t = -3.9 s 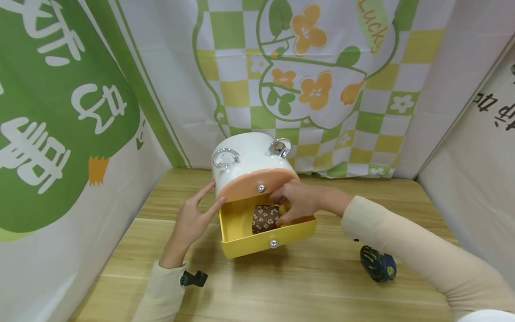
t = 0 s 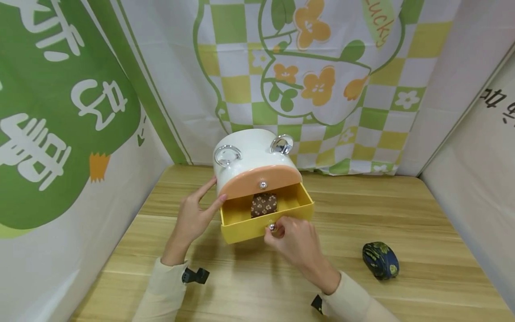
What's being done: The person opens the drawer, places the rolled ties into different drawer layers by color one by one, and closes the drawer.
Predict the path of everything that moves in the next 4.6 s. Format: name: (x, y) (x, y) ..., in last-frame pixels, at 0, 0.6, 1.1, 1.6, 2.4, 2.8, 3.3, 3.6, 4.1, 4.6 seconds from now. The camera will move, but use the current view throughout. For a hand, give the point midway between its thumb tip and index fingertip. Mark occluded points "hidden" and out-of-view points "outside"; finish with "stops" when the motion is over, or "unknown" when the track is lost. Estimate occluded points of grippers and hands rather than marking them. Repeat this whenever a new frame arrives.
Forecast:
yellow drawer: (266, 217) (264, 211) (262, 208) (262, 204) stops
right hand: (265, 230) (263, 223) (262, 218) (262, 213) (260, 209) (260, 209) (262, 220) (260, 224) stops

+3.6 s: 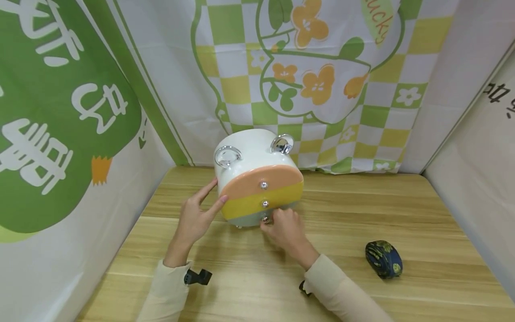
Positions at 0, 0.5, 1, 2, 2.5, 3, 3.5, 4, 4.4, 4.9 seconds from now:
gray-green drawer: (259, 218) (260, 218) (261, 220) (267, 226) (269, 231) stops
right hand: (262, 224) (261, 222) (263, 226) (266, 240) (269, 249) (271, 256) (275, 261) (301, 251) (341, 242) (374, 248)

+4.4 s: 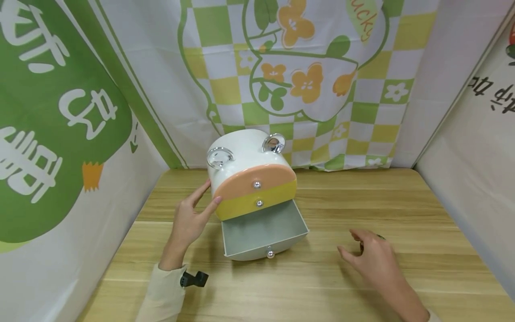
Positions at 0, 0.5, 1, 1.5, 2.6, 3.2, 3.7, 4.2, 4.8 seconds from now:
navy and gold rolled tie: (377, 251) (377, 250) (378, 251) (379, 250) (360, 225) (337, 211) (312, 207) (287, 211) (270, 221)
right hand: (335, 238) (368, 243) (369, 248) (368, 249) (351, 224) (328, 211) (302, 207) (277, 211) (261, 222)

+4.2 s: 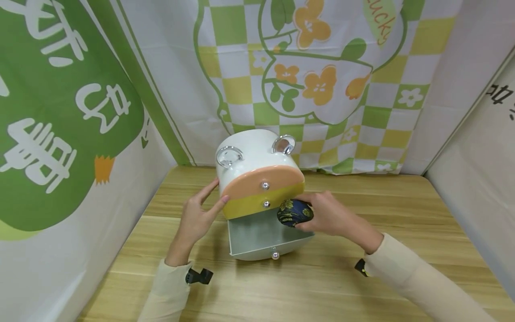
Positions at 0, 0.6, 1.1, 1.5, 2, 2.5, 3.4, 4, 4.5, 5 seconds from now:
navy and gold rolled tie: (295, 213) (277, 222) (269, 229) (268, 230) (270, 231) (271, 231) (271, 231) (271, 231) (271, 230) (271, 227)
right hand: (285, 213) (268, 223) (262, 226) (260, 227) (265, 227) (275, 231) (275, 260) (272, 261) (273, 258) (273, 253)

